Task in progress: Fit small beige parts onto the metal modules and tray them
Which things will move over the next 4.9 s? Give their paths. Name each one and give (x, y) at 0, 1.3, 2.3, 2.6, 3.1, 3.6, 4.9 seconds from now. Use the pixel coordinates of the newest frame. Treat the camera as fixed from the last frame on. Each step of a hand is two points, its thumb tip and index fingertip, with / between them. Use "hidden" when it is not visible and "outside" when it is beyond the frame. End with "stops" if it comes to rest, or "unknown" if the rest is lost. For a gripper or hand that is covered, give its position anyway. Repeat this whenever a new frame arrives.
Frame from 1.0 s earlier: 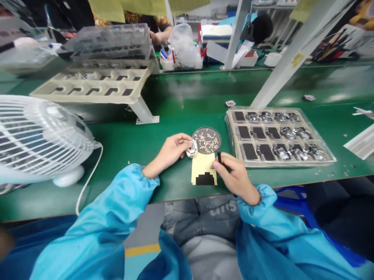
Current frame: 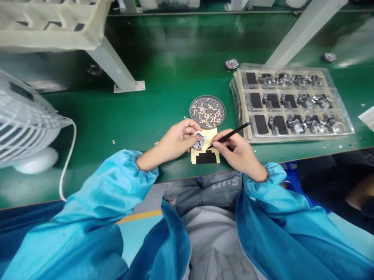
black tweezers: (230, 135) (231, 141) (231, 140) (239, 137) (318, 110) (308, 117) (216, 129)
square metal module housing: (199, 141) (197, 137) (195, 138) (194, 129) (198, 133) (199, 127) (197, 120)
small screen with circuit board: (296, 124) (296, 124) (296, 124) (296, 124) (301, 118) (283, 125) (200, 123)
left hand: (204, 139)/(203, 131) (202, 135)/(197, 129) (203, 126)/(197, 127) (203, 130)/(198, 118) (207, 129)/(198, 125) (195, 122)/(201, 119) (194, 122)/(198, 107)
right hand: (214, 144)/(213, 140) (212, 141)/(210, 137) (214, 145)/(216, 142) (232, 143)/(227, 147) (303, 122)/(307, 121) (279, 122)/(284, 119) (203, 132)/(208, 137)

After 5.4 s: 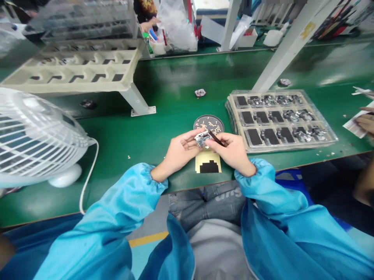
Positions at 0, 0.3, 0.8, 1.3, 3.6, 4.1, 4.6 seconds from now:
black tweezers: (216, 138) (216, 138) (216, 137) (216, 137) hidden hidden (216, 151)
square metal module housing: (202, 139) (202, 140) (204, 141) (204, 141) hidden hidden (203, 150)

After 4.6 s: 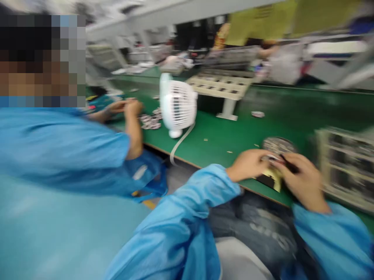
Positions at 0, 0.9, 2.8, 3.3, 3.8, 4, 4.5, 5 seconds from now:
black tweezers: (289, 164) (284, 160) hidden hidden (295, 153) (302, 156) (301, 163) (305, 170)
square metal module housing: (272, 159) (257, 152) hidden hidden (280, 118) stops
square metal module housing: (258, 114) (258, 114) hidden hidden hidden (237, 110) (247, 130) (263, 165)
left hand: (271, 164)/(281, 161) (270, 157)/(277, 155) unknown
right hand: (266, 156)/(270, 155) (277, 161)/(277, 158) unknown

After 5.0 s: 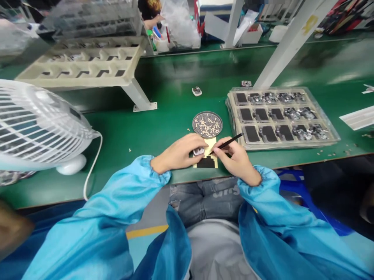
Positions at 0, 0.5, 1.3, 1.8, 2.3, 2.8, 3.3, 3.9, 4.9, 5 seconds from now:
square metal module housing: (199, 151) (199, 150) (197, 146) (198, 147) (198, 148) (199, 147) (200, 149) (202, 150) (199, 142) (198, 141)
left hand: (203, 153)/(210, 146) (202, 156)/(202, 144) (203, 151)/(202, 141) (200, 147)/(203, 141) (200, 147)/(203, 142) (202, 144)/(204, 140) (201, 139)/(208, 141) (200, 142)/(209, 142) (201, 144)/(205, 133) (201, 144)/(204, 132)
right hand: (214, 150)/(215, 147) (213, 151)/(214, 148) (219, 144)/(221, 142) (211, 148)/(209, 146) (209, 148)/(207, 147) (210, 147)/(210, 143) (210, 150)/(211, 146) (210, 150)/(209, 147) (215, 147)/(217, 143) (213, 149)/(214, 144)

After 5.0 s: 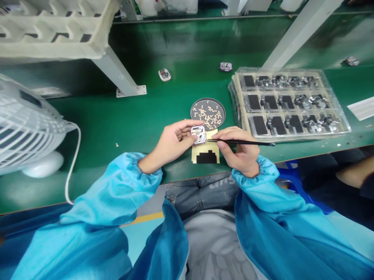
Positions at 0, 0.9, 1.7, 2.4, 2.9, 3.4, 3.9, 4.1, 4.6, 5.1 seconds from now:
black tweezers: (241, 142) (231, 147) (341, 85) (236, 119) (210, 121) (212, 119) (209, 118) (211, 118) (209, 121) (209, 125)
square metal module housing: (199, 135) (192, 136) (210, 141) (185, 131) (181, 127) (185, 127) (186, 127) (189, 130) (194, 131) (186, 131)
small screen with circuit board: (302, 101) (302, 101) (327, 96) (221, 125) (192, 122) (194, 122) (193, 122) (194, 124) (194, 125) hidden
left hand: (202, 139)/(205, 124) (200, 137)/(198, 124) (204, 132)/(198, 128) (186, 120)/(192, 118) (186, 125)/(192, 111) (196, 131)/(195, 112) (196, 133)/(196, 113) (190, 125)/(196, 113) (199, 130)/(198, 126) (192, 130)/(193, 129)
right hand: (217, 145)/(220, 140) (214, 146)/(216, 144) (317, 97)/(320, 95) (217, 126)/(222, 121) (192, 129)/(198, 133) (196, 125)/(201, 131) (192, 128)/(197, 119) (193, 126)/(197, 123) (191, 128)/(202, 128) (197, 127)/(196, 122)

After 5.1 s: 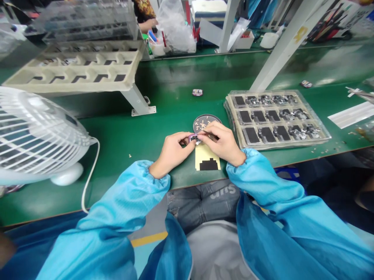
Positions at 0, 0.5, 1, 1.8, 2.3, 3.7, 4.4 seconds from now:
black tweezers: (209, 135) (205, 140) (217, 132) (229, 148) (220, 150) (223, 150) (225, 149)
square metal module housing: (193, 138) (193, 138) (179, 112) (172, 102) stops
square metal module housing: (198, 93) (198, 93) (198, 93) (200, 110) (198, 154) (197, 153) (197, 151)
left hand: (196, 141)/(197, 140) (194, 140)/(195, 139) (176, 110)/(177, 108) (199, 118)/(193, 108) (203, 153)/(204, 150) (198, 152)/(205, 148) (198, 153)/(205, 146)
right hand: (200, 138)/(199, 134) (199, 141)/(197, 140) (211, 132)/(212, 134) (218, 153)/(217, 151) (210, 157)/(210, 153) (209, 153)/(209, 149) (210, 154)/(210, 151)

